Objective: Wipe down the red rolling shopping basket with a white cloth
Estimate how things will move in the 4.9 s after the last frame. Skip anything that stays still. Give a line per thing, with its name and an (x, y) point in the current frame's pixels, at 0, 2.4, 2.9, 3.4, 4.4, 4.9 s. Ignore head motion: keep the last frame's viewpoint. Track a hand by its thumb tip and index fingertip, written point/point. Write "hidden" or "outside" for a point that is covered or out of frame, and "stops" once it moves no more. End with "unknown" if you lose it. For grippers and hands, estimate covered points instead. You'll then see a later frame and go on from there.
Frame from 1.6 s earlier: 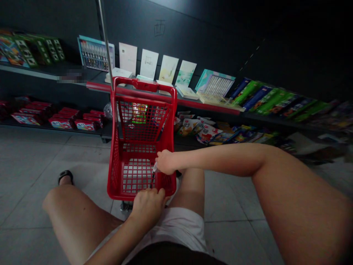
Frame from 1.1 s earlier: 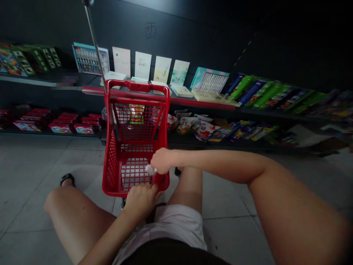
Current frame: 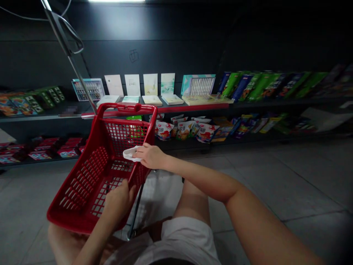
red rolling shopping basket: (109, 165) (117, 154) (118, 154) (116, 155) (113, 154) (112, 154)
white cloth: (132, 154) hidden (146, 152) (153, 148) (135, 160) (93, 216)
left hand: (133, 186)/(127, 187) (136, 158)/(133, 163) (136, 155)/(135, 159) (136, 153)/(135, 160) unknown

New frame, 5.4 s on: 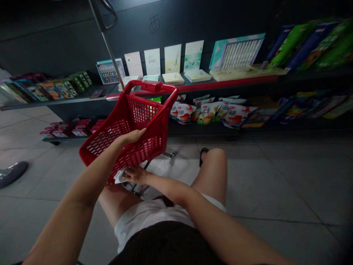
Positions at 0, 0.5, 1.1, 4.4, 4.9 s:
white cloth: (120, 176) (154, 152) (154, 136) (171, 139) (166, 138)
left hand: (146, 129)/(145, 137) (146, 128)/(144, 137) (152, 129)/(148, 138) (173, 125)/(166, 125) (160, 140)/(155, 135)
right hand: (128, 179)/(123, 178) (158, 156)/(153, 154) (153, 144)/(152, 134) (168, 140)/(166, 131) unknown

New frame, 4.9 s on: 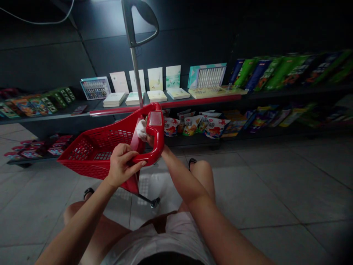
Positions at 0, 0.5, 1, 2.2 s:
red rolling shopping basket: (115, 149) (112, 151) (114, 153) (123, 151)
white cloth: (153, 156) (147, 156) (153, 113) (160, 149)
left hand: (144, 162)/(140, 157) (135, 178)/(134, 171) (157, 180)/(148, 168) (116, 218)/(130, 174)

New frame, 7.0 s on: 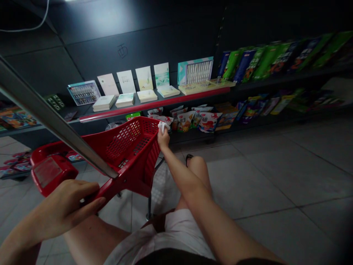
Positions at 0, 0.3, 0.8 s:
white cloth: (163, 127) (161, 127) (147, 153)
right hand: (159, 130)/(161, 127) (158, 130)/(160, 127) (144, 160)/(145, 151)

